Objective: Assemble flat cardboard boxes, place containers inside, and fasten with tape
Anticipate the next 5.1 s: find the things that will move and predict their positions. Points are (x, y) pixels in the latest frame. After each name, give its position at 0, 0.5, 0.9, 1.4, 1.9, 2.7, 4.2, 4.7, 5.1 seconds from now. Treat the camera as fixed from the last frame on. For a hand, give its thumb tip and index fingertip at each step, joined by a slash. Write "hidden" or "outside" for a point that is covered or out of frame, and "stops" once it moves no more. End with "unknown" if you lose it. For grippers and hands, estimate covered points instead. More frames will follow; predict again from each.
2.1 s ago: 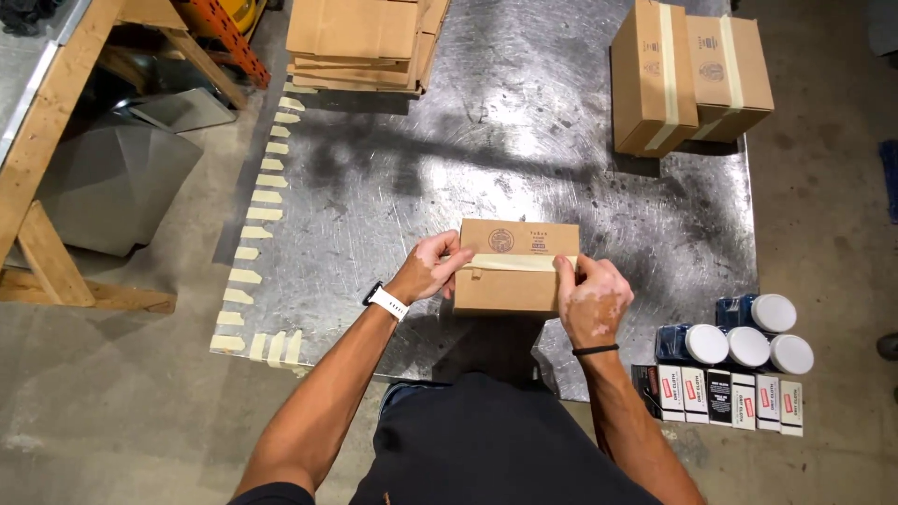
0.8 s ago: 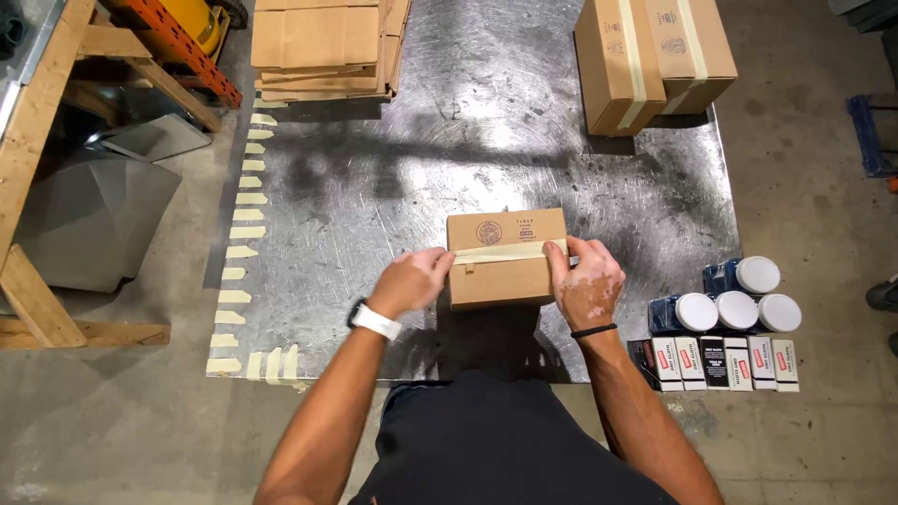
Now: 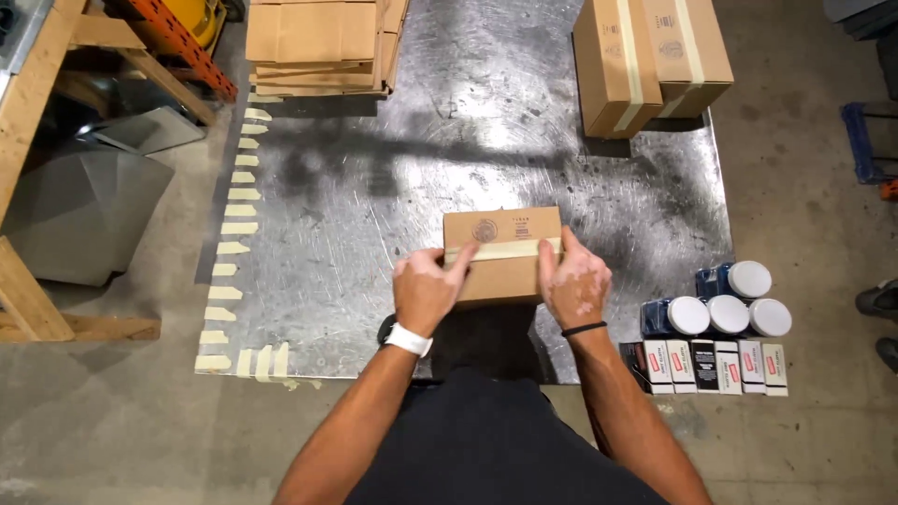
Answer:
small cardboard box with round stamp: (501, 254) (497, 252) (493, 244) (478, 219) (507, 240) (514, 267) (468, 259) (474, 252) (465, 260)
blue jar with white lid: (735, 281) (735, 281) (735, 281) (735, 281) (735, 281) (735, 281) (466, 276) (477, 282) hidden
left hand: (467, 245)/(453, 261) (457, 238)/(440, 242) (465, 241)/(436, 227) (398, 231)/(410, 213) (452, 232)/(448, 241) (487, 248)/(485, 213) (422, 252)/(415, 235) (480, 281)/(461, 260) (447, 275)/(409, 228)
right hand: (535, 242)/(556, 233) (536, 237)/(561, 231) (549, 241)/(547, 232) (597, 261)/(544, 238) (580, 243)/(551, 239) (739, 308)/(765, 313) (483, 276)/(481, 250) (473, 311)/(478, 277) (475, 279)/(493, 228)

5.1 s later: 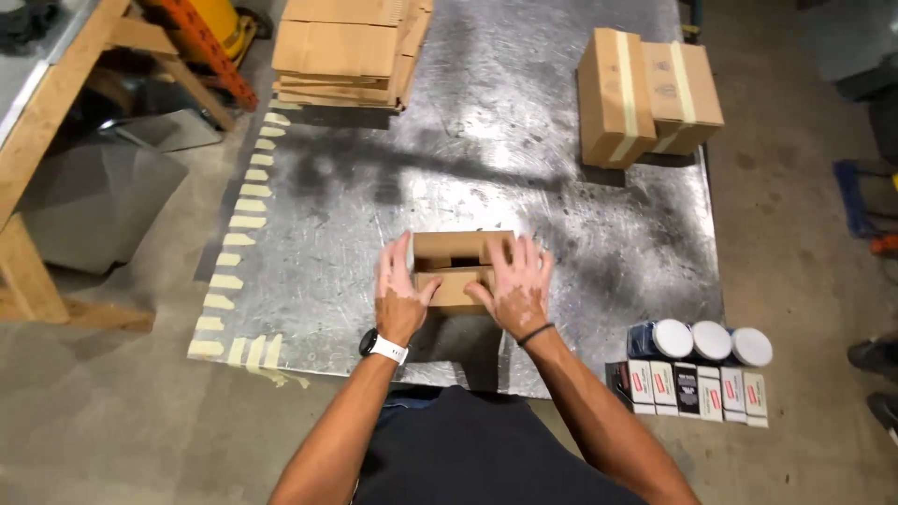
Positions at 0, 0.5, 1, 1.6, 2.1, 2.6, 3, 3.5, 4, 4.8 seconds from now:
small cardboard box with round stamp: (460, 268) (472, 265) (478, 260) (457, 273) (470, 264) (463, 272) stops
masking tape strip: (274, 352) (274, 352) (294, 361) (290, 373) (179, 420) (454, 257) (470, 292) (460, 251) stops
left hand: (441, 279)/(409, 231) (427, 281)/(427, 253) (331, 380)/(321, 383) (311, 389)/(314, 396) (228, 395)/(213, 417) (443, 250)/(434, 248) (447, 252)/(438, 258) (446, 244)/(448, 249) (440, 260)/(428, 267) (434, 264)/(421, 264)
right hand: (468, 287)/(489, 240) (427, 308)/(434, 265) (443, 276)/(454, 256) (427, 280)/(449, 272) (451, 260)/(456, 266) (531, 210)/(459, 233) (459, 262)/(460, 249) (484, 254)/(490, 263) (482, 259)/(492, 269) (498, 258)/(511, 269)

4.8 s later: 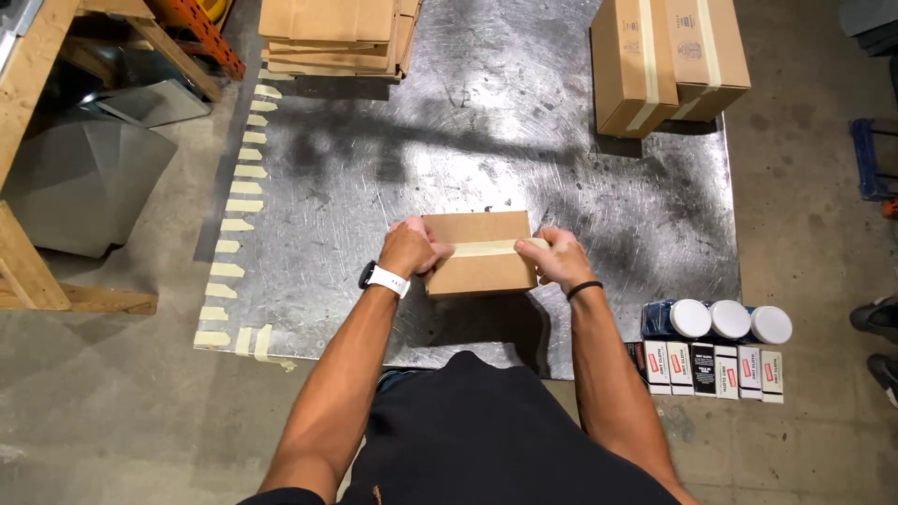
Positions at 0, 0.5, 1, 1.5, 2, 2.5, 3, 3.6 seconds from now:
masking tape strip: (481, 248) (482, 250) (501, 251) (477, 253) stops
left hand: (450, 253)/(436, 252) (448, 257)/(419, 255) (442, 247)/(419, 250) (432, 239)/(418, 235) (420, 236)/(416, 214) (445, 251)/(422, 241) (433, 245)/(420, 248) (433, 243)/(422, 246)
right hand: (517, 244)/(529, 254) (527, 254)/(529, 270) (437, 285)/(453, 247) (495, 292)/(520, 241) (502, 255)/(522, 236) (507, 245)/(511, 243) (512, 247)/(517, 245) (524, 238)/(541, 240)

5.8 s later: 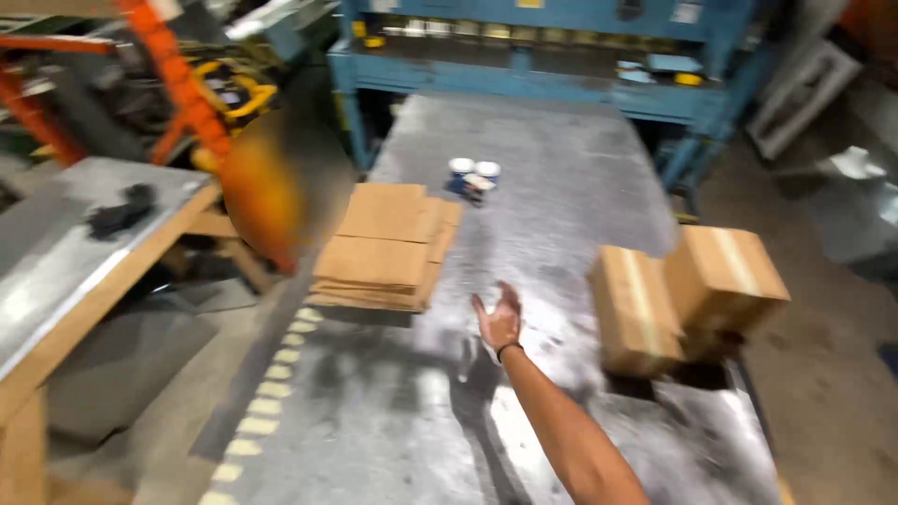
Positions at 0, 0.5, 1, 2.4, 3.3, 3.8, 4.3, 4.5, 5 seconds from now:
small cardboard box with printed scale: (376, 236) (393, 236) (394, 244) outside outside outside outside outside outside
right hand: (477, 293)/(506, 280) (431, 284)/(444, 280) (467, 274)/(468, 264) outside outside outside outside outside outside

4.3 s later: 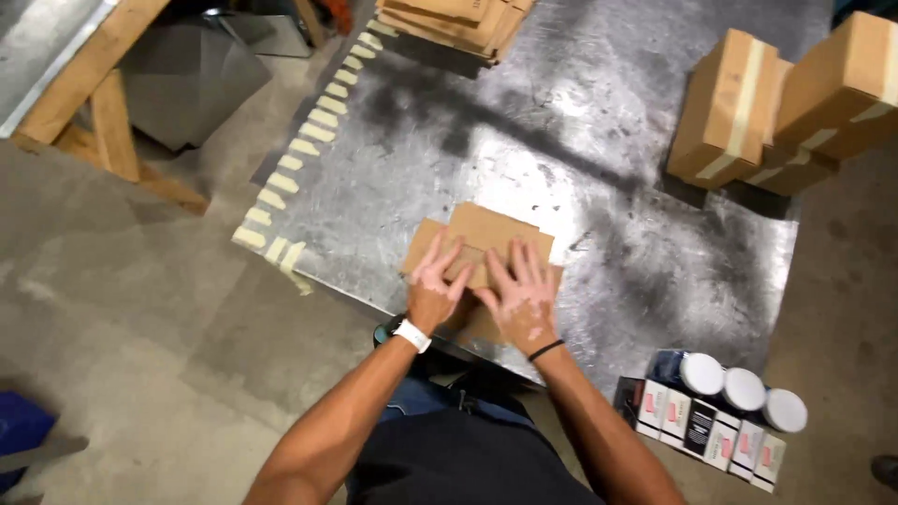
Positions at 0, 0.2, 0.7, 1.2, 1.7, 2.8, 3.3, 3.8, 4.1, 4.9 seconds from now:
small cardboard box with printed scale: (491, 264) (487, 267) (479, 266) (465, 265) (478, 261) (481, 259) stops
masking tape strip: (292, 257) (292, 257) (292, 257) (300, 278) (127, 267) (475, 228) (488, 234) (488, 239) stops
left hand: (475, 267)/(464, 238) (466, 272)/(459, 241) (310, 302)/(313, 306) (309, 307)/(311, 305) (180, 264)/(166, 243) (468, 221)/(454, 195) (455, 222)/(440, 195) (453, 226)/(442, 194) (451, 229)/(442, 195) (449, 230)/(440, 209)
right hand: (474, 289)/(491, 253) (477, 284)/(489, 253) (464, 263)/(498, 269) (467, 270)/(489, 286) (480, 248)/(497, 259) (484, 263)/(499, 243) (528, 250)/(532, 260) (530, 261)/(541, 270) (527, 259)/(544, 265) (539, 260)/(537, 264)

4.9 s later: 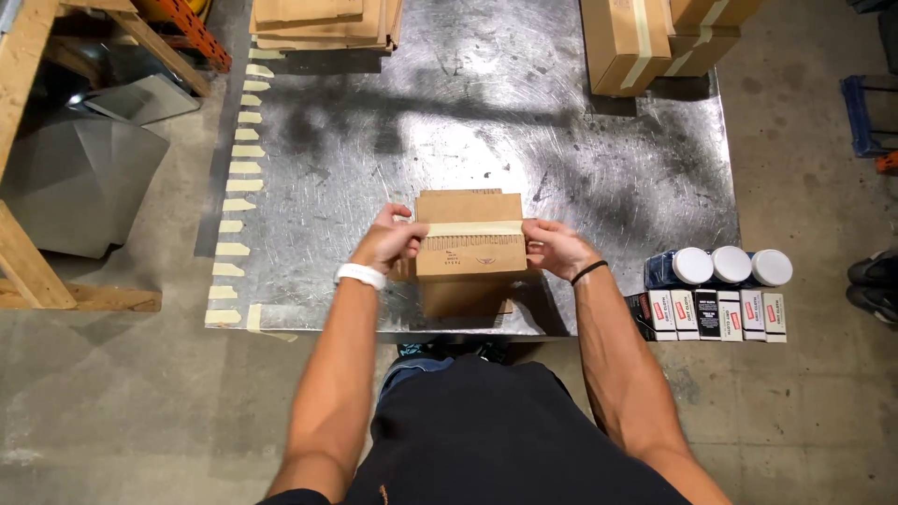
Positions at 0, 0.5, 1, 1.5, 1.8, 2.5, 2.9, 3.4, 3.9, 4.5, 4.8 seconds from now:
small cardboard box with printed scale: (471, 245) (476, 245) (475, 244) (473, 247) (473, 241) (478, 217) (503, 177) (502, 214) (523, 218) (519, 221) (518, 234)
blue jar with white lid: (766, 268) (766, 268) (766, 268) (766, 268) (766, 268) (766, 268) (766, 268) (766, 268) (769, 267) (773, 265) (667, 187)
masking tape strip: (473, 229) (474, 229) (475, 227) (472, 228) (472, 226) (483, 211) hidden hidden hidden hidden hidden
left hand: (425, 232)/(407, 214) (427, 231)/(425, 241) (424, 226)/(415, 242) (429, 230)/(405, 232) (434, 227)/(426, 237) (452, 191)/(438, 225) (402, 182)/(421, 185) (449, 224)/(431, 193) (487, 215)/(477, 171) (477, 225)/(468, 176) (463, 231)/(462, 188)
right hand: (520, 225)/(518, 229) (526, 218)/(523, 242) (527, 218)/(534, 219) (471, 273)/(488, 232) (486, 252)/(509, 225) (515, 195)/(527, 207) (607, 219)/(576, 199) (595, 224)/(554, 226) (763, 278)/(774, 270) (767, 267)/(773, 240) (667, 215)/(697, 176)

